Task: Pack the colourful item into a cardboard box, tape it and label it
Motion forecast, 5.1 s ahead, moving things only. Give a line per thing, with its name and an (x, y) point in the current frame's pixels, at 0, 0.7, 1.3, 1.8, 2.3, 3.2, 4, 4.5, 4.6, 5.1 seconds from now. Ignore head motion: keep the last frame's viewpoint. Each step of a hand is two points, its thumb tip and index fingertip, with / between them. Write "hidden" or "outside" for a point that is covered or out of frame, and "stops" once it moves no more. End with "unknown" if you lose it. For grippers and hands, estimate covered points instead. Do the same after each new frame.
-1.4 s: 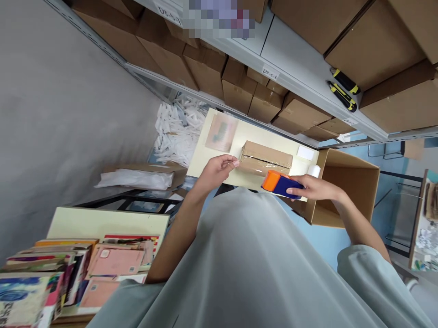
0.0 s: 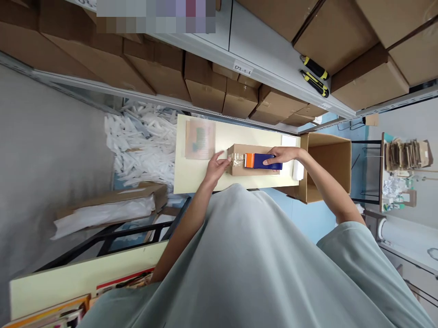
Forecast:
orange and blue tape dispenser: (263, 161) (272, 162) (306, 160) (291, 160) (296, 130) (277, 54) stops
small cardboard box with white label: (255, 159) (255, 159) (254, 157) (251, 159) (259, 159) (259, 159) (255, 158) (257, 157) (260, 153) (266, 145)
left hand: (233, 158)/(227, 156) (235, 155)/(229, 156) (234, 155)/(230, 154) (234, 156)/(229, 155) (272, 139)/(269, 130) (230, 159)/(221, 149) (243, 155)/(232, 149) (246, 155)/(234, 147) (248, 153)/(234, 144) (248, 169)/(238, 157)
right hand: (263, 168)/(270, 166) (272, 170)/(278, 170) (308, 164)/(311, 167) (289, 165)/(288, 167) (299, 136)/(301, 134) (291, 139)/(294, 126) (278, 158)/(276, 152) (277, 160)/(275, 156) (282, 158)/(279, 154) (282, 169)/(288, 153)

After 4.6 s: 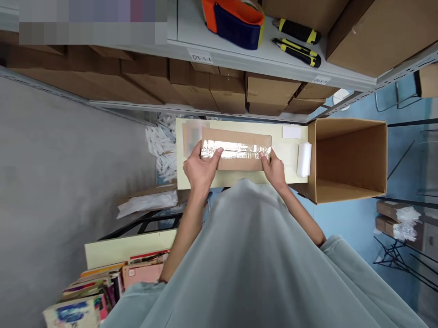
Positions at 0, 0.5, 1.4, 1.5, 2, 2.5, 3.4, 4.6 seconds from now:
small cardboard box with white label: (236, 149) (247, 140) (242, 153) (243, 153) (243, 154) (235, 146) (233, 154) (235, 155)
left hand: (220, 150)/(206, 142) (229, 167)/(218, 155) (257, 173)/(253, 149) (258, 172)/(253, 149) (222, 154)/(212, 147) (203, 157)/(211, 154) (195, 159)/(196, 159) (192, 143)/(183, 140)
right hand: (262, 153)/(265, 149) (268, 166)/(276, 147) (280, 150)/(280, 150) (285, 157)/(284, 157) (265, 152)/(265, 150) (265, 155)/(261, 156) (269, 157)/(271, 161) (231, 165)/(231, 164)

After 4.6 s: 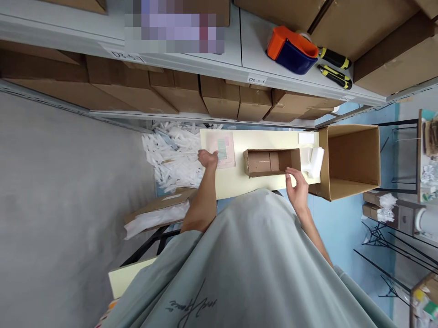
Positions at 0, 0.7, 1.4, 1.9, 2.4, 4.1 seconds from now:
small cardboard box with white label: (272, 162) (272, 162) (272, 162) (272, 162) (272, 162) (262, 159)
colourful item in translucent wrap: (221, 149) (226, 144) (299, 163) (276, 163) (271, 165) hidden
left hand: (217, 151)/(207, 148) (217, 145)/(215, 144) (299, 155)/(295, 155) (272, 161)/(274, 161) (268, 165)/(269, 160) (248, 163)/(246, 157)
right hand: (288, 175)/(284, 173) (292, 176)/(285, 174) (316, 159)/(312, 143) (290, 164)/(284, 166) unknown

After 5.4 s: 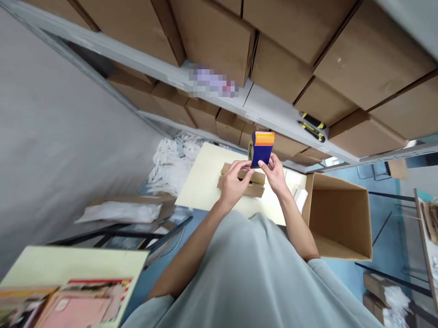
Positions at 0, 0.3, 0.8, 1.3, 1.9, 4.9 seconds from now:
orange and blue tape dispenser: (261, 149) (253, 175) (240, 193) (237, 194) (251, 184) (277, 194)
left hand: (251, 169)/(251, 162) (241, 190)/(242, 186) (226, 186)/(230, 174) (222, 185)/(222, 185) (213, 172)/(211, 175) (228, 176)/(222, 178)
right hand: (259, 159)/(262, 152) (243, 186)/(240, 177) (236, 209)/(238, 201) (234, 208)/(241, 207) (249, 191)/(256, 193) (277, 198)/(281, 200)

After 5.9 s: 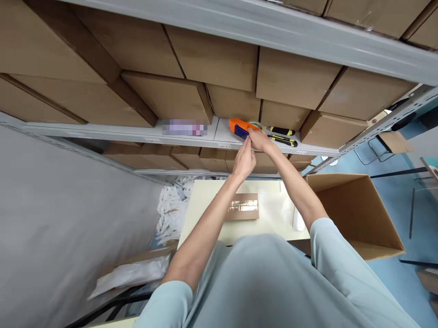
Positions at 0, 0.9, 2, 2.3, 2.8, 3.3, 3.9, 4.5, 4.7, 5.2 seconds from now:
orange and blue tape dispenser: (243, 129) (247, 133) (247, 133) (247, 133) (247, 133) (245, 131) (241, 152) (240, 202) (247, 211) (260, 224)
small cardboard box with white label: (242, 206) (237, 205) (237, 209) (232, 209) (225, 203) (221, 202) stops
left hand: (254, 152)/(252, 135) (236, 206)/(218, 205) (225, 211)/(219, 205) (215, 220)/(211, 211) (202, 223)/(204, 217) (222, 157)/(226, 150) (222, 187)/(224, 178) (229, 222)/(230, 218) (226, 221)/(222, 210) (246, 230)/(247, 230)
right hand: (251, 139)/(249, 134) (247, 202)/(261, 198) (251, 211)/(258, 206) (246, 220)/(254, 213) (241, 225)/(244, 213) (239, 142)/(243, 132) (229, 161)/(234, 155) (226, 219)/(228, 215) (242, 227)/(242, 221) (264, 238)/(261, 230)

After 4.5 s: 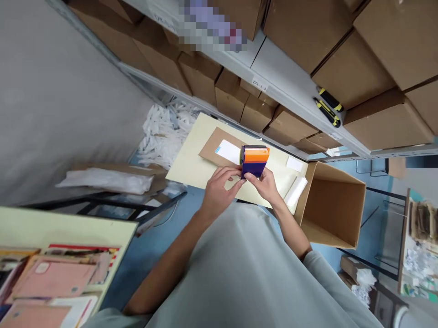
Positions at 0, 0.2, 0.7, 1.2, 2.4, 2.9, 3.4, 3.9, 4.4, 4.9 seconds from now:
orange and blue tape dispenser: (254, 161) (255, 173) (260, 190) (270, 201) (274, 181) (270, 185) (251, 190) (255, 189) (265, 172) (250, 191)
small cardboard box with white label: (224, 150) (224, 150) (224, 150) (224, 150) (224, 150) (221, 148) (224, 148) (227, 147) (230, 155) (227, 165)
left hand: (243, 178)/(243, 174) (241, 176)/(238, 162) (257, 193)/(256, 193) (246, 201)/(247, 202) (228, 167)/(227, 167) (231, 165)/(227, 162) unknown
right hand: (245, 174)/(241, 170) (253, 189)/(251, 181) (266, 205)/(263, 196) (273, 209)/(276, 206) (268, 190)/(273, 187) (266, 193)/(270, 189) (251, 197)/(254, 194) (259, 194)/(260, 193) (269, 178)/(270, 175) (259, 196)/(254, 192)

